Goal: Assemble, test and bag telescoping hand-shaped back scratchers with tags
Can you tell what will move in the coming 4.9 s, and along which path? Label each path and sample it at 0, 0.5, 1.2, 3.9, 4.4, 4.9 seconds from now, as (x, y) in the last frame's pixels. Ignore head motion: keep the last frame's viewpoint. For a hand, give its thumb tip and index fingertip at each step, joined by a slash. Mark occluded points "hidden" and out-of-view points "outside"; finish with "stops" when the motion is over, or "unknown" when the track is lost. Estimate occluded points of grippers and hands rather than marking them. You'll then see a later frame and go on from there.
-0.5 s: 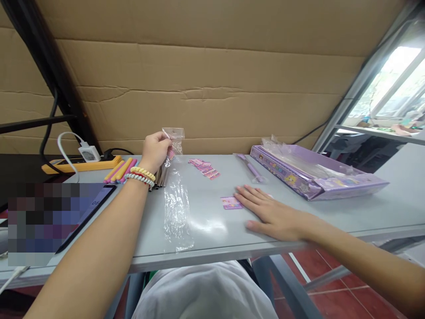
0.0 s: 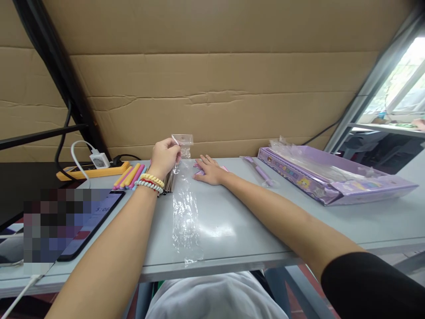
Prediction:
clear plastic sleeve bag: (186, 202) (186, 205) (195, 237) (295, 157) hidden hidden
left hand: (179, 150)/(181, 148) (180, 152)/(184, 151) (217, 173)/(212, 184) (226, 192)/(225, 189) (221, 205)/(224, 195) (219, 206)/(221, 194)
right hand: (192, 177)/(196, 160) (205, 161)/(215, 159) (220, 188)/(215, 161) (259, 151)/(265, 144) (217, 192)/(208, 175) (216, 191)/(214, 190)

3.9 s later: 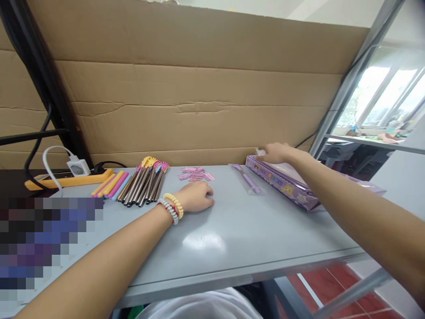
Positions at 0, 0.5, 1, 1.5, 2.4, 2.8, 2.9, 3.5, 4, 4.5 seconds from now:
purple telescoping back scratcher: (248, 179) (248, 179) (248, 179) (248, 179) (246, 178) (240, 174) (228, 178) (205, 181) (203, 185) (191, 175)
clear plastic sleeve bag: (246, 178) (246, 178) (246, 178) (246, 178) (244, 174) (238, 170) (224, 175) (200, 178) (196, 181) (182, 171)
pink-purple paper tag: (235, 167) (235, 167) (235, 167) (235, 167) (235, 166) (228, 148) (205, 155) (171, 162) (164, 166) (142, 154)
left hand: (213, 201)/(213, 198) (207, 215)/(211, 203) (205, 215)/(208, 202) (205, 215)/(206, 204) (205, 214)/(205, 206) (206, 215)/(206, 207) (207, 213)/(207, 204) (203, 178)/(201, 191) (204, 178)/(204, 187) (183, 163)/(184, 170)
right hand: (246, 158)/(252, 152) (204, 200)/(196, 183) (203, 199)/(202, 198) (209, 192)/(210, 190) (242, 181)/(245, 179) (233, 172)/(233, 169) (224, 179)/(221, 174) (217, 194)/(205, 188) (214, 194)/(199, 186) (211, 198)/(199, 172)

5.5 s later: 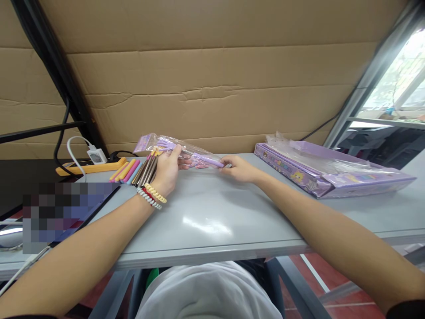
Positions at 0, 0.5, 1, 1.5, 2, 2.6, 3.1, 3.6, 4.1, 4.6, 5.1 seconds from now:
purple telescoping back scratcher: (191, 153) (191, 154) (195, 155) (211, 159) (219, 161) (227, 163) (228, 164) (230, 165) (233, 165) (236, 166) (249, 164)
clear plastic sleeve bag: (183, 150) (183, 151) (183, 150) (187, 150) (187, 150) (189, 148) (184, 146) (184, 146) (190, 153) (187, 152) (200, 167)
pink-purple paper tag: (145, 143) (144, 144) (145, 144) (153, 141) (153, 138) (161, 139) (152, 135) (151, 135) hidden hidden hidden
left hand: (181, 145)/(184, 152) (180, 144)/(182, 153) (183, 142)/(184, 153) (191, 146)/(191, 156) (192, 149)/(192, 155) (198, 152)/(201, 157) (195, 151)/(200, 156) (199, 154)/(200, 158) (200, 155)/(201, 160) (194, 151)/(198, 156) (206, 162)/(208, 172)
right hand: (220, 170)/(218, 170) (219, 169)/(219, 168) (226, 167)/(225, 167) (221, 168)/(226, 169) (226, 171)/(232, 170) (228, 170)/(231, 168) (225, 168)/(227, 169) (228, 168)/(228, 170) (230, 168)/(229, 170) (227, 168)/(230, 170) (241, 165)/(243, 167)

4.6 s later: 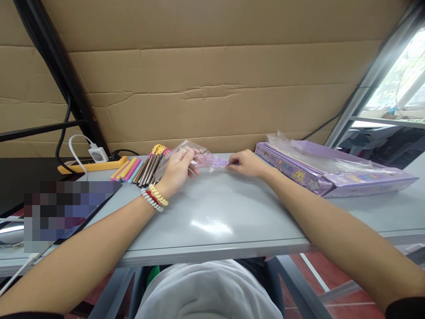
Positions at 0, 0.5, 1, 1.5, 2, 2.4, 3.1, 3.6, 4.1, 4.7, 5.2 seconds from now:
purple telescoping back scratcher: (236, 165) (250, 163) (251, 167) (259, 172) stops
clear plastic sleeve bag: (188, 151) (201, 166) (203, 172) (205, 177) (204, 194) (209, 199) (209, 199) (216, 212) (221, 225) (229, 229) (251, 229)
pink-purple paper tag: hidden hidden hidden hidden hidden hidden (212, 142) (216, 152) (213, 163) (214, 173) (216, 174)
left hand: (195, 150)/(199, 154) (206, 161)/(209, 171) (209, 167)/(211, 176) (211, 169)/(211, 180) (210, 186)/(200, 195) (207, 195)/(198, 202) (209, 198)/(201, 204) (218, 190)/(212, 192) (215, 178)/(211, 179) (212, 178)/(203, 169) (211, 181)/(211, 165)
right hand: (228, 167)/(231, 169) (241, 164)/(244, 166) (241, 167)/(244, 165) (210, 166)/(214, 178) (213, 163)/(206, 184) (207, 171)/(198, 172) (216, 160)/(213, 144) (215, 162)/(219, 147) (214, 160)/(214, 159) (214, 159)/(221, 172) (214, 158)/(221, 171)

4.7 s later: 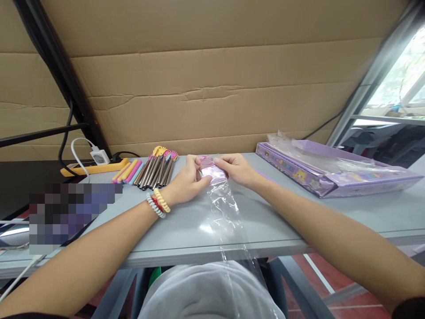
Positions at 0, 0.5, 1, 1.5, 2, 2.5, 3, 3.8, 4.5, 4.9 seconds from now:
clear plastic sleeve bag: (230, 230) (252, 230) (246, 236) (233, 236) (224, 236) (223, 238) (224, 237) (203, 230) stops
pink-purple paper tag: (214, 174) (216, 175) (214, 179) (212, 180) (211, 183) (210, 184) (210, 184) (223, 156) (221, 152) (219, 162)
left hand: (212, 179)/(203, 170) (211, 182)/(211, 166) (210, 183)/(218, 169) (211, 182)/(217, 173) (209, 183)/(217, 172) (209, 183)/(217, 175) (210, 183)/(217, 175) (207, 184)/(217, 163) (208, 185)/(216, 179) (207, 186)/(216, 181)
right hand: (213, 160)/(222, 173) (214, 159)/(222, 171) (214, 168)/(222, 166) (216, 172)/(214, 174) (212, 178)/(215, 177) (211, 180)/(213, 182) (212, 182)/(214, 183) (227, 150)/(231, 150) (231, 168)/(222, 153) (215, 176)/(214, 162)

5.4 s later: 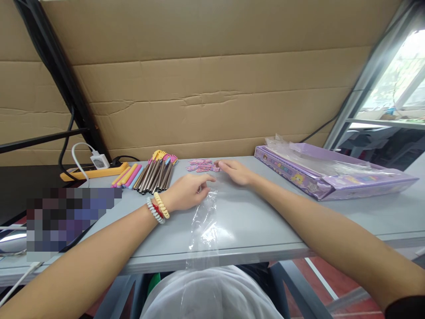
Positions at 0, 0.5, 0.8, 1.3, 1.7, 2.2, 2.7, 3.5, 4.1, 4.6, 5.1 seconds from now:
clear plastic sleeve bag: (204, 234) (205, 233) (207, 235) (211, 235) (215, 236) (218, 236) (210, 235) (216, 234) (214, 216) (173, 170) (212, 169)
left hand: (206, 189)/(215, 183) (209, 188)/(212, 184) (209, 183)/(210, 170) (207, 184)/(211, 171) (208, 184)/(212, 172) (207, 185)/(213, 175) (211, 186)/(213, 175) (210, 186)/(211, 184) (212, 186)/(210, 163) (165, 149)/(166, 144) (207, 173)/(204, 147)
right hand: (218, 164)/(212, 166) (212, 187)/(216, 186) (212, 190)/(215, 188) (211, 188)/(214, 190) (211, 188)/(215, 191) (211, 189)/(215, 191) (210, 189)/(218, 192) (210, 188)/(217, 191) (217, 164)/(223, 169) (218, 161)/(226, 170) (209, 182)/(205, 155)

